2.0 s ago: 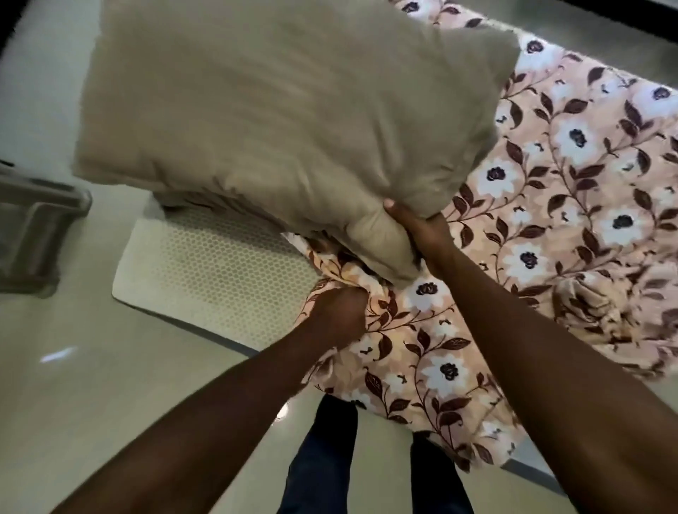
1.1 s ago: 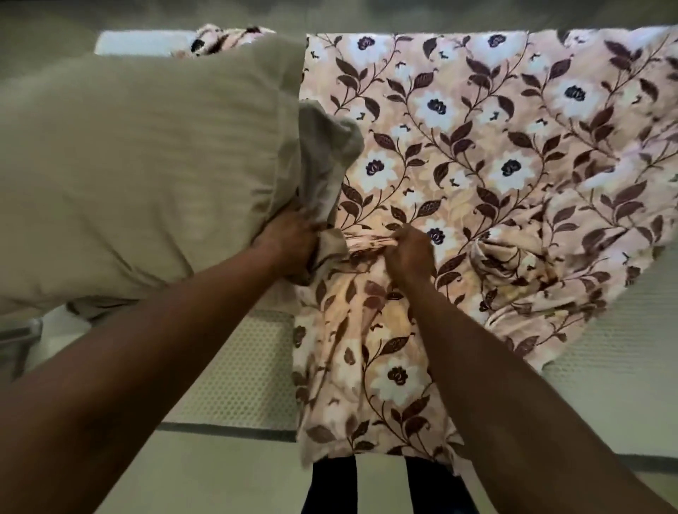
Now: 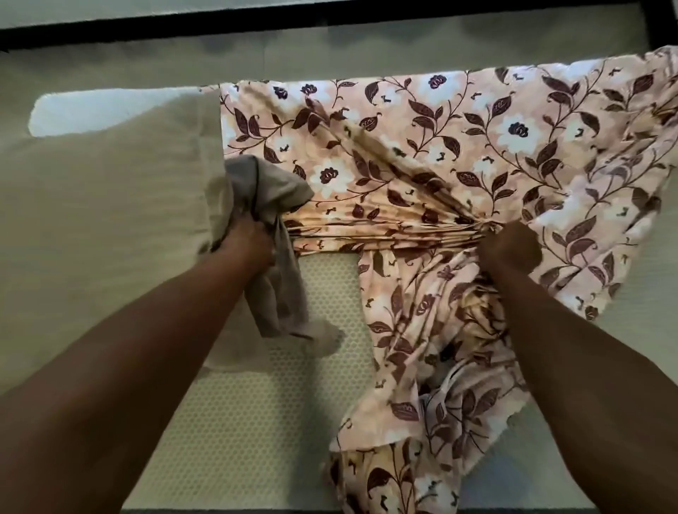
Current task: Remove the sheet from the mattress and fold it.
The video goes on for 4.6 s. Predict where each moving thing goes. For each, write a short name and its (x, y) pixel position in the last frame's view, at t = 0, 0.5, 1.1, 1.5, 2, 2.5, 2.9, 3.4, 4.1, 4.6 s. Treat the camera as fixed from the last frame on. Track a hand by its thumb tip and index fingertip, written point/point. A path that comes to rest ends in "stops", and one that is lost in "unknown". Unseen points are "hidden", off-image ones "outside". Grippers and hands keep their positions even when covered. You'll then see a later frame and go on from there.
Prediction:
pink floral bed sheet: (450, 233) (456, 219) (491, 239) (486, 258) (508, 281) (463, 327) (475, 380) (466, 371) (505, 327) (457, 386)
beige pillow: (101, 233) (122, 245) (149, 242) stops
dark grey pillow: (270, 233) (294, 218) (302, 248) stops
left hand: (270, 249)/(261, 237) (307, 256)/(300, 251) (437, 250)/(428, 250) (454, 323)/(456, 315) (486, 335)/(496, 329) (459, 280)/(433, 271) (472, 357)/(469, 336) (417, 408)/(381, 395) (426, 397)/(407, 404) (393, 432)/(387, 377)
right hand: (498, 235)/(512, 240) (401, 219)/(394, 213) (495, 283)/(491, 282) (479, 276)/(471, 251) (573, 259)/(603, 254) (488, 429)/(475, 429) (521, 290)/(531, 267) (467, 428)/(500, 419) (589, 317)/(608, 328) (464, 433)/(460, 396)

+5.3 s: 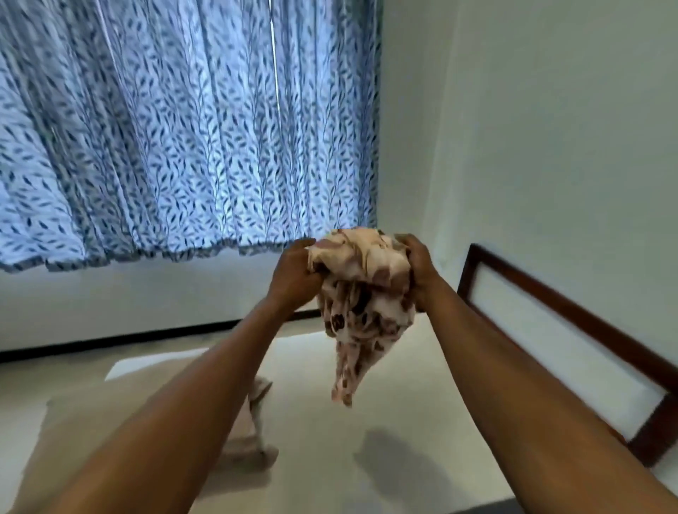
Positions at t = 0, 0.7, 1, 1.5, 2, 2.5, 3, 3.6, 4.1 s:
pink floral bed sheet: (362, 291) (430, 264) (426, 264) (419, 274) (451, 268) (459, 260) (415, 319) (416, 274) (435, 292)
left hand: (326, 271)/(329, 265) (410, 154)/(407, 177) (436, 132)/(434, 148) (362, 203)/(354, 206) (382, 193)/(388, 199) (442, 249)/(436, 242) (390, 193)/(397, 197) (346, 179)/(349, 189) (450, 205)/(423, 196)
right hand: (393, 238)/(379, 249) (477, 192)/(478, 188) (444, 201)/(450, 207) (450, 138)/(449, 154) (451, 156)/(460, 168) (457, 129)/(446, 148) (433, 200)/(433, 220) (449, 167)/(455, 182) (428, 160)/(425, 174)

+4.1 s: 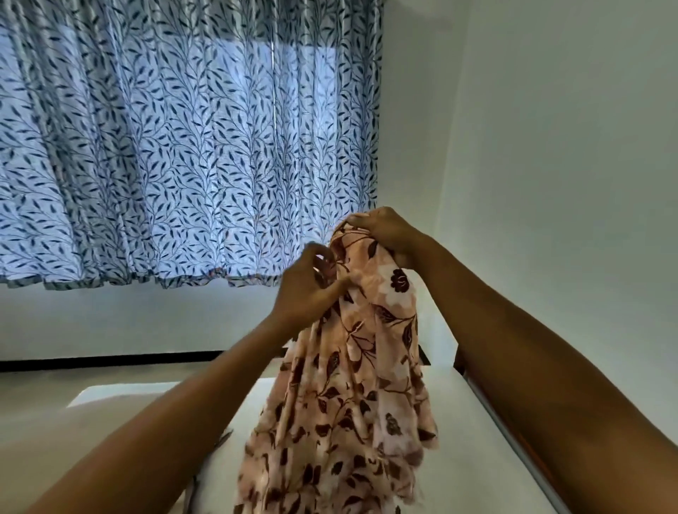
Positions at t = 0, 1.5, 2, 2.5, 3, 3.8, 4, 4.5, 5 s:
pink floral bed sheet: (347, 376) (367, 416) (370, 434) (373, 431) (355, 434) (344, 417) (345, 435) (350, 436) (337, 409)
left hand: (357, 275)/(332, 260) (364, 269)/(353, 288) (369, 258)/(341, 284) (345, 309)/(333, 305) (328, 295)/(340, 284) (253, 260)/(251, 276) (270, 282)/(268, 300) (340, 282)/(344, 295) (282, 350)/(277, 357)
right hand: (347, 220)/(346, 234) (377, 277)/(373, 286) (351, 303)/(362, 302) (356, 281)/(364, 305) (368, 307)/(366, 307) (436, 365)/(440, 368) (417, 329)/(413, 334) (353, 304)/(344, 291) (377, 265)/(366, 264)

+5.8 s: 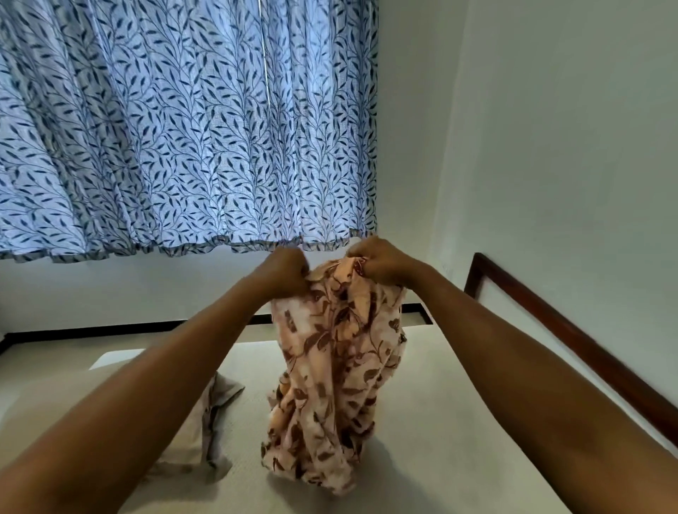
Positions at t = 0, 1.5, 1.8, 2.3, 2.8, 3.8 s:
pink floral bed sheet: (331, 366) (353, 347) (354, 360) (344, 369) (354, 358) (335, 361)
left hand: (312, 283)/(302, 285) (283, 300)/(284, 319) (344, 230)/(350, 245) (336, 300)/(321, 305) (274, 301)/(274, 310) (252, 271)/(255, 268)
right hand: (358, 268)/(352, 272) (400, 217)/(392, 211) (364, 269)/(354, 249) (361, 246)/(357, 251) (406, 232)/(394, 226) (385, 255)/(386, 260)

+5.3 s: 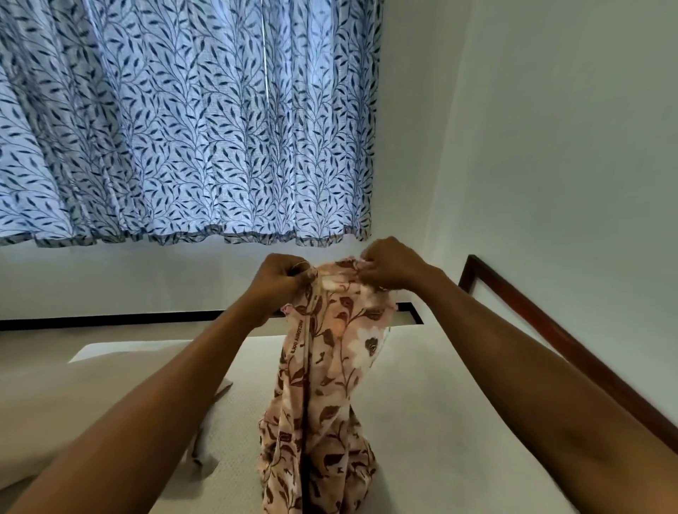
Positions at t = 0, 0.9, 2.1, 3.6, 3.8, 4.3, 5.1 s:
pink floral bed sheet: (323, 382) (334, 410) (317, 471) (321, 478) (323, 480) (322, 440) (390, 336)
left hand: (311, 273)/(307, 289) (268, 301)/(273, 303) (303, 338)/(306, 351) (317, 321)/(318, 331) (322, 318)/(324, 326) (307, 289)/(316, 294) (347, 269)/(353, 275)
right hand: (359, 273)/(373, 279) (396, 254)/(404, 280) (323, 338)/(323, 334) (309, 347)/(318, 331) (316, 339)/(323, 332) (336, 313)/(330, 319) (434, 173)/(419, 193)

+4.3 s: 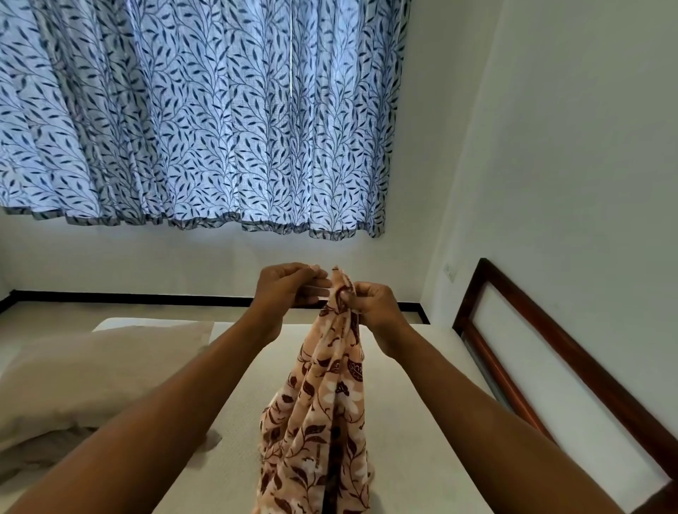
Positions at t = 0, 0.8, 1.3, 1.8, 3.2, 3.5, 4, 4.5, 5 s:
pink floral bed sheet: (320, 408) (390, 318) (412, 335) (395, 343) (396, 367) (376, 356) (376, 368) (380, 374) (369, 408)
left hand: (316, 268)/(323, 274) (354, 253)/(360, 259) (404, 393)/(404, 391) (369, 351)/(361, 350) (368, 293)/(364, 284) (357, 306)/(349, 299) (354, 318)/(351, 322) (360, 302)/(360, 308) (377, 298)/(374, 306)
right hand: (341, 295)/(336, 300) (442, 165)/(428, 184) (443, 180)/(430, 176) (467, 171)/(454, 174) (529, 213)/(520, 221) (501, 210)/(500, 211) (481, 207)/(468, 218) (493, 231)/(486, 223) (381, 312)/(388, 315)

